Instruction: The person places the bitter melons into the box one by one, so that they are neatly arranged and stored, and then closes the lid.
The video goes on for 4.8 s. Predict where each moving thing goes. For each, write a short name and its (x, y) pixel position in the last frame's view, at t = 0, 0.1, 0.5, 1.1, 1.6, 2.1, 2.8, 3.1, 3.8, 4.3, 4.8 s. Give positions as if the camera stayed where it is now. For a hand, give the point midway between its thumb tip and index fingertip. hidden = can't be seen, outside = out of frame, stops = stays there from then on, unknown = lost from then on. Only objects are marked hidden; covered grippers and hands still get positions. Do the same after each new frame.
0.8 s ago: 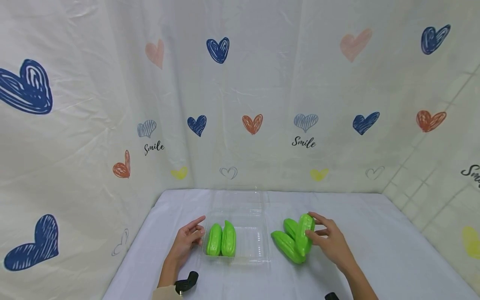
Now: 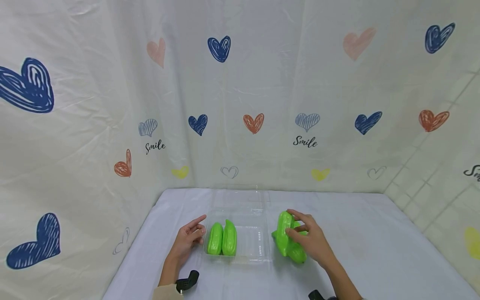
green bitter melon: (283, 232) (281, 232) (272, 232) (263, 231) (255, 231) (250, 232) (246, 233) (246, 233) (244, 235) stops
right hand: (293, 221) (290, 220) (281, 220) (271, 220) (262, 220) (258, 221) (253, 222) (252, 222) (250, 225) (251, 227) (251, 232)

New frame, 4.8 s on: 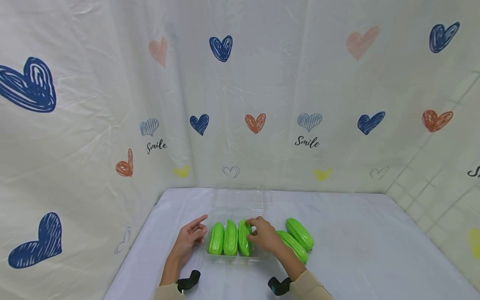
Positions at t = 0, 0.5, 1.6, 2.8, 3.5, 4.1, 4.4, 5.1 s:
right hand: (252, 232) (252, 231) (300, 215) (306, 229) (307, 229) (307, 228) (307, 227) (308, 221)

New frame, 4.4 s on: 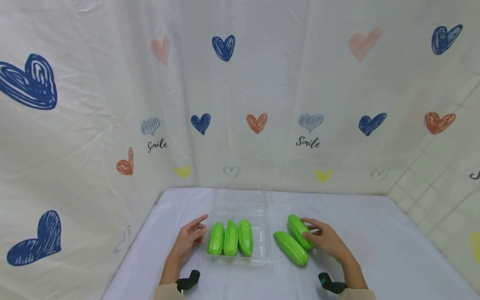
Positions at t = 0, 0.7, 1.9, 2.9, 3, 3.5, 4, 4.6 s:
green bitter melon: (301, 232) (300, 226) (288, 222) (271, 225) (269, 225) (264, 226) (262, 227) (258, 230)
right hand: (308, 228) (309, 222) (297, 219) (279, 222) (278, 222) (273, 223) (271, 224) (267, 228)

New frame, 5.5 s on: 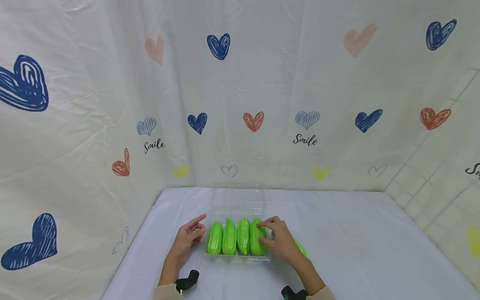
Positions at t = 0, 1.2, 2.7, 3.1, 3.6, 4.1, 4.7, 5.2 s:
green bitter melon: (299, 247) (299, 247) (299, 247) (289, 245) (290, 236) (290, 231) (289, 228) (285, 225)
right hand: (264, 233) (267, 231) (294, 238) (294, 239) (297, 228) (297, 224) (295, 221) (292, 218)

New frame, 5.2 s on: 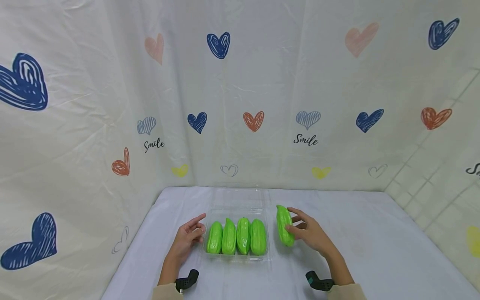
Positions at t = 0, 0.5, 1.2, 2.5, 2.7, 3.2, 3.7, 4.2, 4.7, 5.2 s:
green bitter melon: (285, 226) (278, 223) (267, 224) (259, 229) (258, 229) (254, 230) (240, 236) (238, 236) (237, 234) (239, 232)
right hand: (292, 218) (285, 216) (276, 218) (266, 221) (266, 221) (262, 224) (258, 231) (246, 240) (246, 239) (269, 221)

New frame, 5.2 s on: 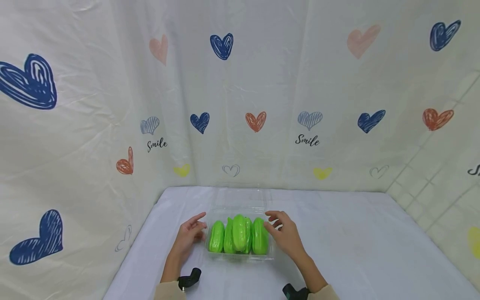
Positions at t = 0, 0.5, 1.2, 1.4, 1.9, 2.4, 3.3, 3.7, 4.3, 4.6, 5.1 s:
clear plastic box with hinged lid: (239, 233) (239, 233) (240, 232) (240, 232) (240, 228) (240, 227) (241, 221) stops
left hand: (211, 220) (214, 212) (218, 208) (218, 208) (218, 206) (218, 201) (215, 191) (216, 192) (216, 200) (215, 208) (214, 223)
right hand: (271, 220) (278, 214) (273, 212) (273, 211) (274, 209) (275, 204) (282, 195) (280, 198) (282, 206) (282, 215) (281, 232)

